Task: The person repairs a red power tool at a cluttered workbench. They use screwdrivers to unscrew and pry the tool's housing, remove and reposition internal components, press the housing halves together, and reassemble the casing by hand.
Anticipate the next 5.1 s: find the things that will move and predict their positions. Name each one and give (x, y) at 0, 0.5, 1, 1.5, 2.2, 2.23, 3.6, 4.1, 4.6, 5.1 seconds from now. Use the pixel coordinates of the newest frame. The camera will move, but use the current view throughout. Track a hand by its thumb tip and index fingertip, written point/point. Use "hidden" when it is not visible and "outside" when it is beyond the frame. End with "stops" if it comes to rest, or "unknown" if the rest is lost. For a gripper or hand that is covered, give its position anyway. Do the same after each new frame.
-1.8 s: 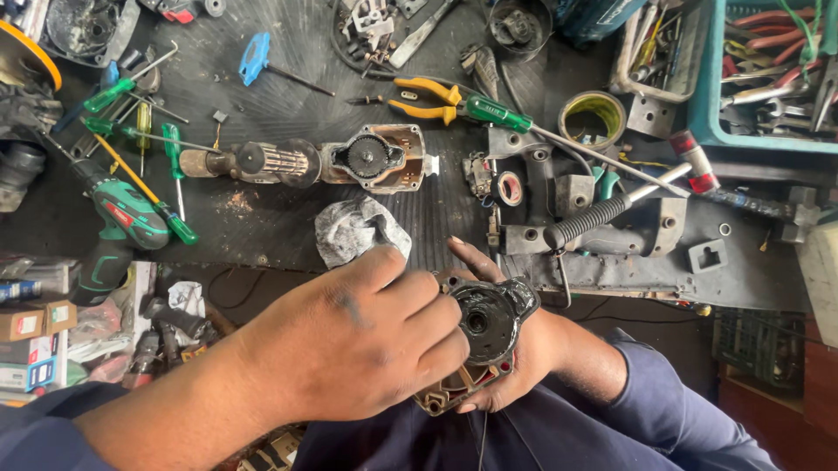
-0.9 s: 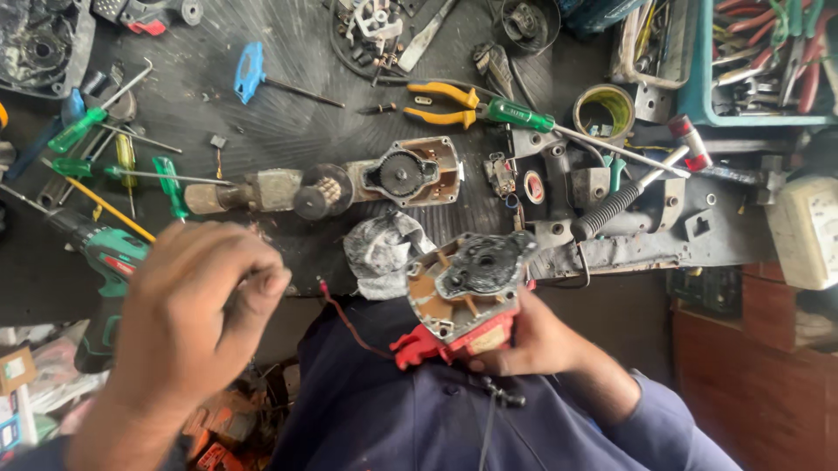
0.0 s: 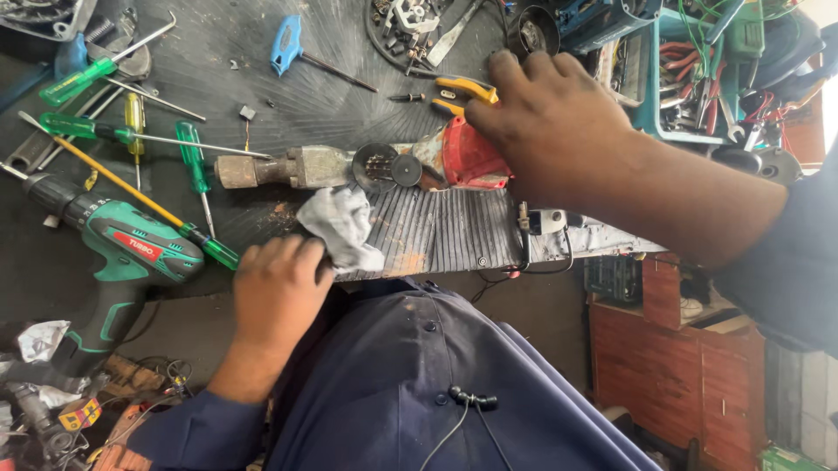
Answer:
red motor housing: (474, 154) (467, 152) (460, 150) (488, 136) (476, 136) (477, 136) (485, 131) (497, 142) (490, 150) (487, 146)
white-grey rag: (340, 226) (345, 232) (345, 232) (345, 232) (345, 232) (345, 232) (345, 232) (344, 216) (395, 214) (392, 225)
left hand: (332, 267)/(320, 253) (303, 164)/(285, 121) (335, 55)/(336, 11) (445, 207)/(432, 141) (412, 216)/(416, 160) (412, 217)/(417, 160) (333, 259)/(311, 231) (345, 251)/(356, 220) (378, 242)/(387, 207) (394, 255)/(397, 241)
right hand: (525, 165)/(491, 113) (504, 157)/(490, 123) (497, 173)/(464, 119) (507, 220)/(537, 186) (454, 192)/(440, 133) (457, 192)/(444, 128) (459, 190)/(457, 140) (462, 195)/(463, 133) (449, 202)/(460, 140) (446, 200)/(452, 149)

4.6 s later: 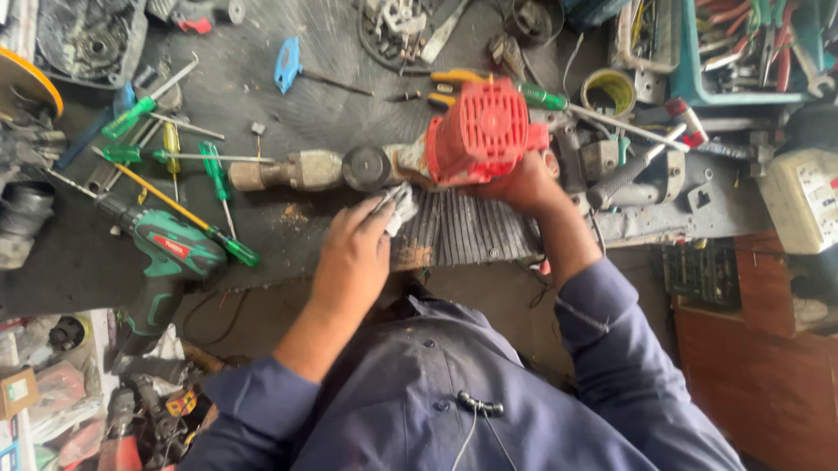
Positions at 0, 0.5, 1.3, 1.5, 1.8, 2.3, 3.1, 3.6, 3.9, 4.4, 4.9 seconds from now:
metal gearbox body with chuck: (356, 167) (354, 167) (376, 167) stops
white-grey rag: (397, 207) (403, 219) (489, 234) (476, 286) (451, 289) (333, 234) (321, 211) (321, 211) (321, 211) (321, 211) hidden
small metal bolt: hidden hidden hidden hidden hidden hidden hidden hidden hidden (418, 81) (426, 97)
left hand: (384, 236)/(389, 201) (407, 249)/(409, 235) (480, 319)/(496, 251) (475, 345)/(500, 314) (444, 299)/(471, 273) (330, 249)/(339, 218) (408, 118)/(405, 114) (395, 100)/(408, 81) (403, 73)/(391, 66) (413, 93)/(406, 82) (423, 125)/(424, 118)
right hand: (449, 192)/(456, 128) (450, 190)/(451, 138) (492, 223)/(480, 213) (489, 228)/(467, 233) (545, 241)/(441, 251) (646, 194)/(648, 176) (420, 60)/(416, 44) (421, 50)/(409, 27) outside (515, 127)/(523, 108) (513, 139)/(507, 121)

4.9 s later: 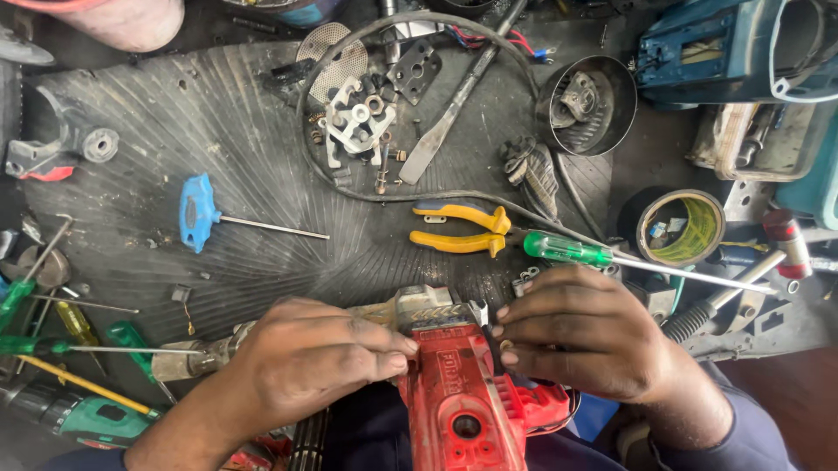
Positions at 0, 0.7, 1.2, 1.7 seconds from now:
small metal bolt: (504, 347) (501, 366) (500, 374) (507, 370)
small metal bolt: (402, 272) (414, 356) (406, 358) (413, 355)
left hand: (388, 376)/(388, 366) (389, 398)/(380, 394) (381, 406)/(368, 404) (366, 433)/(373, 420)
right hand: (523, 368)/(515, 355) (524, 386)/(508, 372) (534, 396)/(504, 380) (545, 393)/(515, 377)

